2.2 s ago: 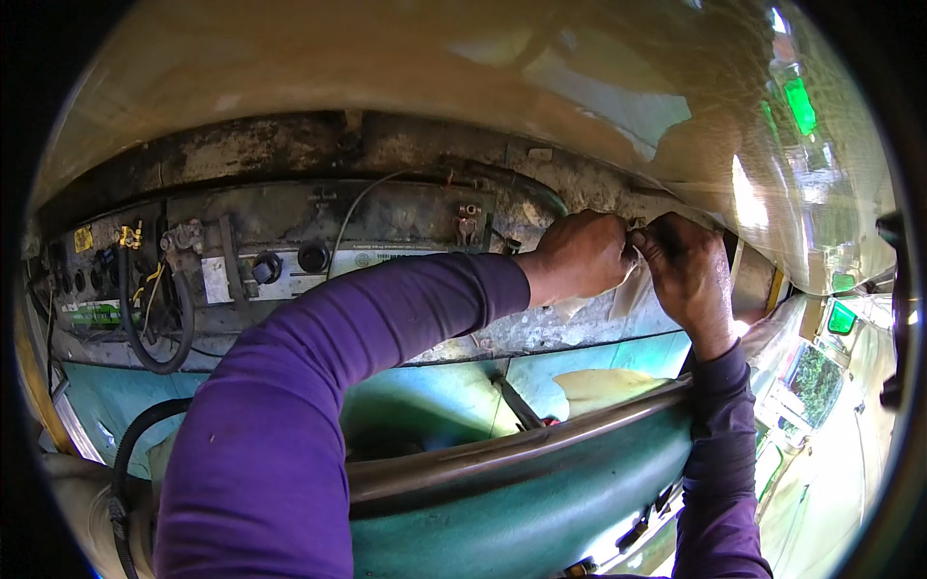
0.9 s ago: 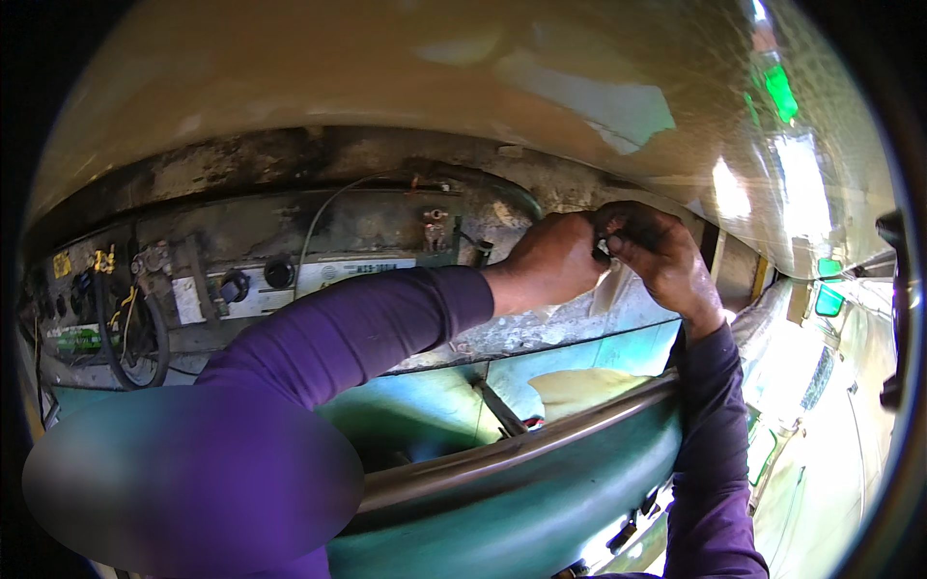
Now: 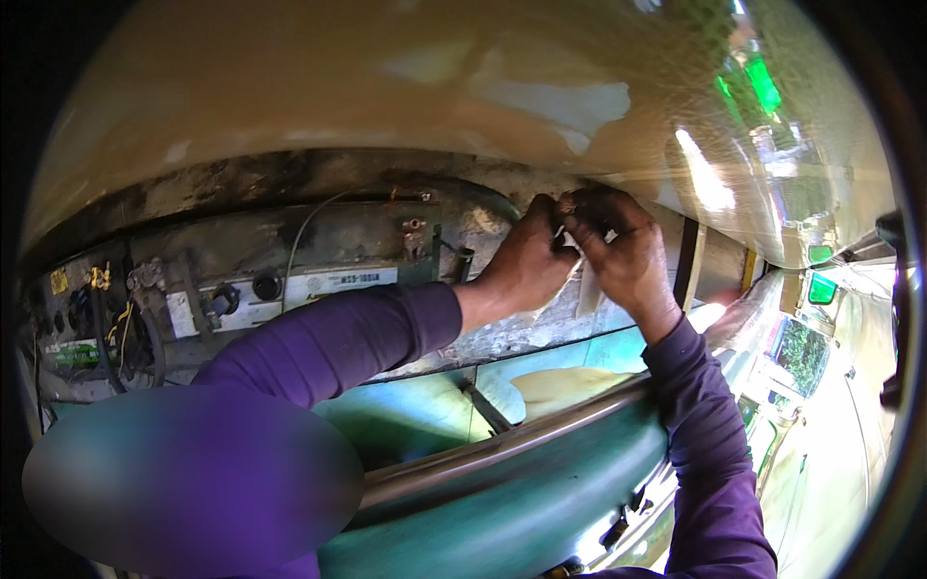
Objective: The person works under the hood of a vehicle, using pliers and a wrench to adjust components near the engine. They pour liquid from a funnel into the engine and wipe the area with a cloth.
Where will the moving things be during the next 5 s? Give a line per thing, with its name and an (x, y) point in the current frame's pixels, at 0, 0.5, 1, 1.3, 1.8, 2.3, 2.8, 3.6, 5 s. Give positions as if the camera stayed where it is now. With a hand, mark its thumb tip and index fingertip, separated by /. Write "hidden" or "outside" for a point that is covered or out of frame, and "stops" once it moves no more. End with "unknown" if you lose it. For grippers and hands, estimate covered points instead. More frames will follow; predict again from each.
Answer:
thick black battery cable with copper lug: (562, 229) (577, 239) (566, 216) (535, 238) (461, 205) (435, 215) (448, 209) (433, 210) (432, 213)
thin black wire: (307, 221) (307, 221) (307, 221) (307, 221) (307, 221) (297, 271) (289, 330) (283, 345) (289, 345)
left hand: (573, 245)/(569, 210) (584, 258)/(570, 221) (566, 235)/(560, 198) (501, 289)/(499, 256) (348, 171)/(323, 137) (349, 181)/(326, 159) (403, 199)/(374, 163) (349, 231)/(311, 217) (358, 202)/(341, 195)
right hand: (572, 219)/(571, 208) (582, 218)/(592, 216) (564, 223)/(567, 202) (541, 224)/(530, 203) (470, 221)/(455, 209) (450, 224)/(452, 222) (464, 214)/(463, 214) (444, 226)/(452, 221) (435, 224)/(435, 222)

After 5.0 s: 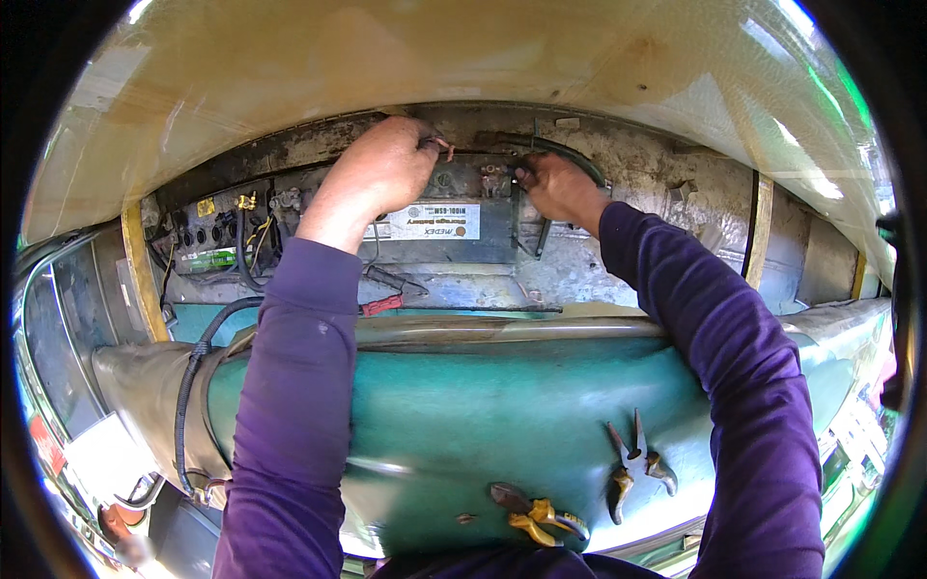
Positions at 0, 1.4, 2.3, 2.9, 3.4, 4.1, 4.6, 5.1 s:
thick black battery cable with copper lug: (524, 171) (560, 184) stops
thick dark curved battery cable: (547, 145) (547, 145) (548, 134) (563, 155) (560, 167) (530, 167) stops
thin black wire: (377, 239) (390, 266) hidden hidden (439, 236) (462, 224) (458, 220) (485, 185)
left hand: (435, 148)/(429, 146) (451, 173)/(458, 160) (462, 176)/(460, 165) (459, 164)/(449, 155) (487, 171)/(489, 174) (499, 167)/(512, 168) (504, 165)/(513, 161) (497, 179)/(492, 168)
right hand: (522, 178)/(526, 178) (582, 227)/(579, 214) (556, 145)/(556, 137) (582, 171)/(580, 161) (577, 180)/(579, 165) (528, 191)/(527, 163) (521, 184)/(539, 167) (514, 185)/(525, 160)

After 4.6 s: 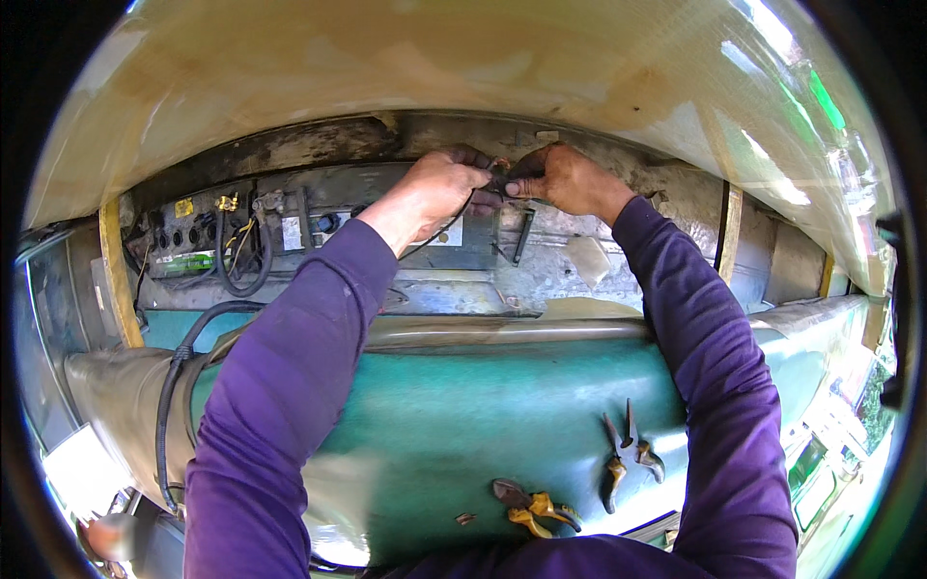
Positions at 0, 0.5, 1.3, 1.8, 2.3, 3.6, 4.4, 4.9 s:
thin black wire: (448, 226) (473, 192) (434, 222) (412, 240) (436, 240) hidden hidden (410, 249)
left hand: (490, 174)/(498, 170) (482, 187)/(476, 177) (486, 198)/(487, 181) (487, 189)/(486, 192) (488, 185)/(497, 187) (469, 196)/(453, 191) (469, 191)/(464, 172) (457, 188)/(454, 172)
right hand: (506, 193)/(521, 177) (500, 194)/(508, 170) (500, 172)/(515, 171) (495, 178)/(512, 172) (495, 181)/(508, 172) (473, 184)/(485, 164) (494, 186)/(489, 177) (481, 181)/(478, 173)

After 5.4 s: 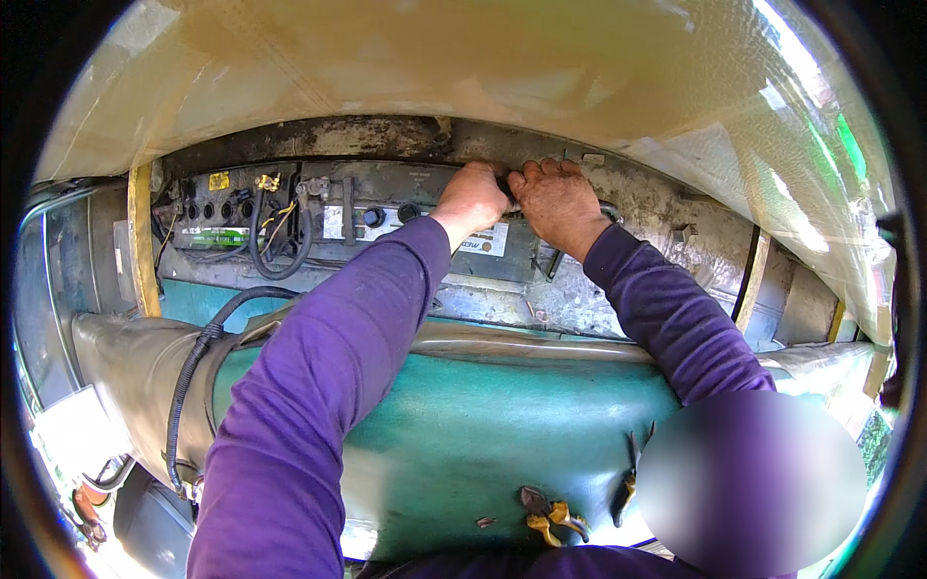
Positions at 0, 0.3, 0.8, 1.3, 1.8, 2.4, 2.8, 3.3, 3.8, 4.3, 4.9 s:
left hand: (507, 202)/(501, 186) (519, 205)/(511, 187) (521, 203)/(514, 182) (517, 205)/(509, 186) (518, 203)/(510, 185) (515, 203)/(505, 184) (522, 206)/(502, 180) (506, 185)/(502, 160) (503, 182)/(493, 154) (504, 197)/(500, 162) (436, 373)/(412, 334)
right hand: (524, 196)/(523, 185) (541, 199)/(539, 187) (543, 198)/(536, 182) (534, 194)/(530, 181) (536, 194)/(532, 183) (533, 199)/(531, 187) (727, 292)/(734, 273) (627, 550)/(635, 540) (654, 537)/(664, 531) (667, 505)/(686, 489) (659, 515)/(670, 487)

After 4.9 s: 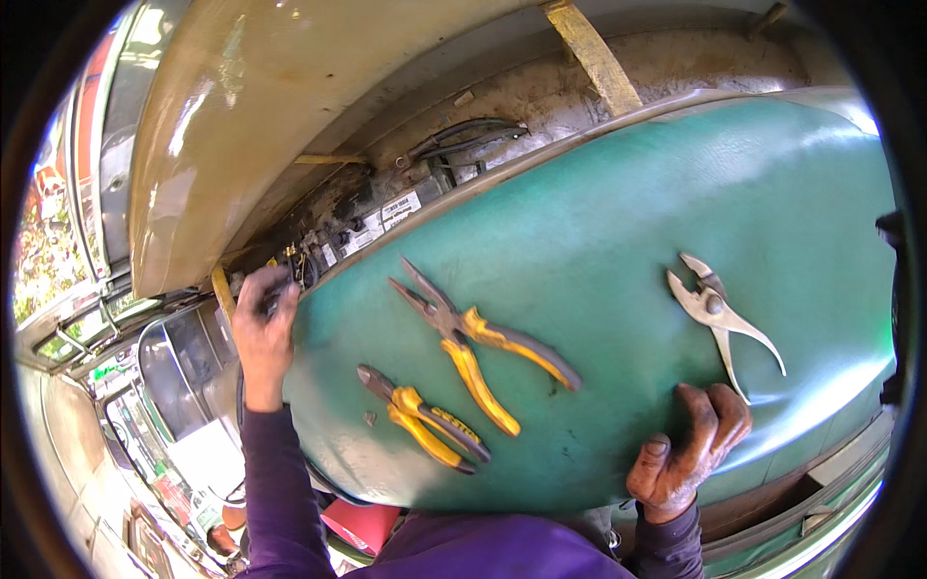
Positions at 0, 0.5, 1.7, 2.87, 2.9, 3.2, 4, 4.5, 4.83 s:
steel wrench: hidden hidden hidden (637, 382) (637, 383) (640, 392) (623, 366) (624, 461) (684, 491)
left hand: (294, 290)/(285, 276) (300, 469)/(284, 461) (311, 471)/(305, 450) (370, 388)/(356, 378) (370, 387)/(356, 377) (367, 387)/(354, 376) (341, 376)/(328, 356) (330, 382)/(304, 366) (261, 321)/(257, 297)
right hand: (649, 436)/(685, 388) (672, 387)/(697, 347) (637, 474)/(651, 456) (619, 389)/(621, 389) (620, 392)/(620, 391) (615, 406)/(618, 403) (613, 363)/(616, 364) (617, 470)/(619, 460) (662, 501)/(667, 495)

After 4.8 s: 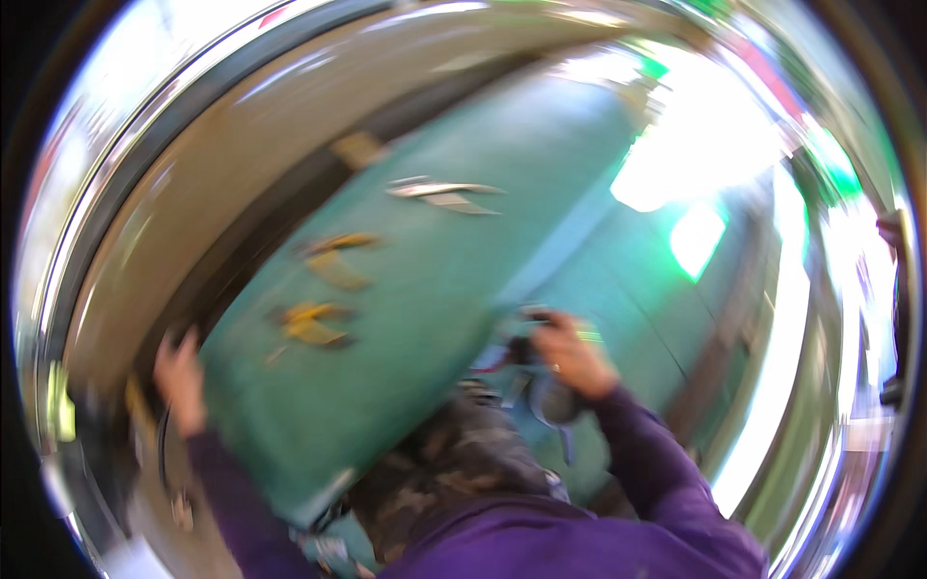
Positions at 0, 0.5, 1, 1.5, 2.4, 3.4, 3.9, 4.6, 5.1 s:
steel wrench: (539, 320) (308, 209) (309, 226) (327, 234) (300, 240) (293, 251) (305, 246) (303, 243) (308, 258)
left hand: (188, 344)/(186, 327) (239, 293)/(238, 292) (254, 299)/(249, 297) (288, 258)/(286, 258) stops
right hand: (533, 340)/(533, 335) (301, 216)/(312, 208) (312, 236)/(321, 223) (317, 239)/(327, 248) (305, 236)/(306, 233) (294, 254)/(302, 256) (304, 241)/(316, 236) (299, 240)/(312, 232) (310, 283)/(316, 283)

